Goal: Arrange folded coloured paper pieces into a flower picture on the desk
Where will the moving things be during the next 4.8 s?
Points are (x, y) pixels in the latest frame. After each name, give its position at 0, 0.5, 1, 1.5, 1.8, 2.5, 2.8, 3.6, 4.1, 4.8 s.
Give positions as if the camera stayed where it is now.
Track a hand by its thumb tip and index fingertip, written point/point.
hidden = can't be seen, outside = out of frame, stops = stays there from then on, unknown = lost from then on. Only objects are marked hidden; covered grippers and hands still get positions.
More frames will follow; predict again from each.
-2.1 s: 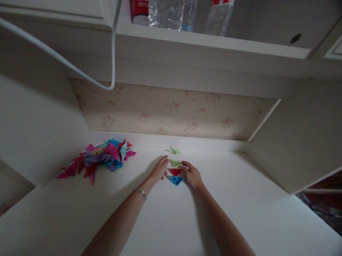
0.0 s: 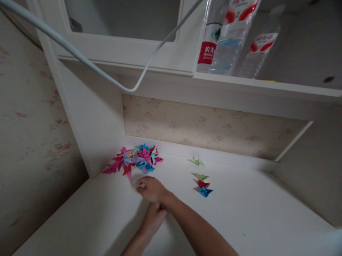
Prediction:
red folded paper piece: (127, 169) (128, 167) (147, 175) (178, 198) (176, 201) (176, 202) (177, 205) (217, 182) stops
right hand: (138, 189)/(136, 185) (123, 175)/(124, 169) (147, 177)/(146, 178) (186, 201)/(183, 203) (185, 202)/(180, 205) (186, 200)/(182, 204) (185, 201)/(182, 205) (223, 181)/(220, 182) (219, 178)/(218, 178) (196, 215)/(192, 218)

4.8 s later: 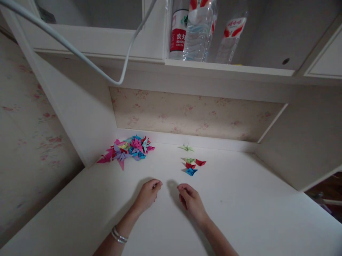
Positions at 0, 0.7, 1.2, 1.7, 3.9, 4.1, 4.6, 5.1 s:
lavender folded paper piece: (123, 156) (123, 156) (133, 156) (166, 164) (192, 153) (192, 152) (187, 153) (187, 153)
left hand: (162, 183)/(162, 187) (124, 157)/(118, 156) (128, 157)/(126, 161) (164, 160)/(161, 166) (191, 150)/(191, 149) (193, 147)/(192, 145) (174, 170)/(173, 172) unknown
right hand: (179, 187)/(176, 191) (174, 191)/(170, 195) (175, 191)/(171, 195) (175, 192)/(172, 196) (174, 199)/(168, 198) (175, 198)/(169, 199) (176, 197)/(171, 200) (176, 196)/(172, 199)

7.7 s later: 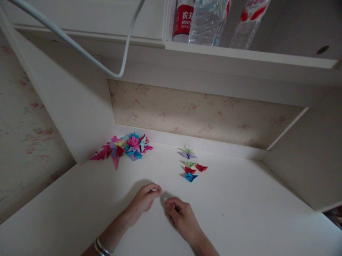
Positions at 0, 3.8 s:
small purple paper crane: (113, 149) (158, 163)
left hand: (164, 191)/(162, 192) (155, 182)/(156, 177)
right hand: (168, 203)/(165, 209) (162, 174)/(161, 167)

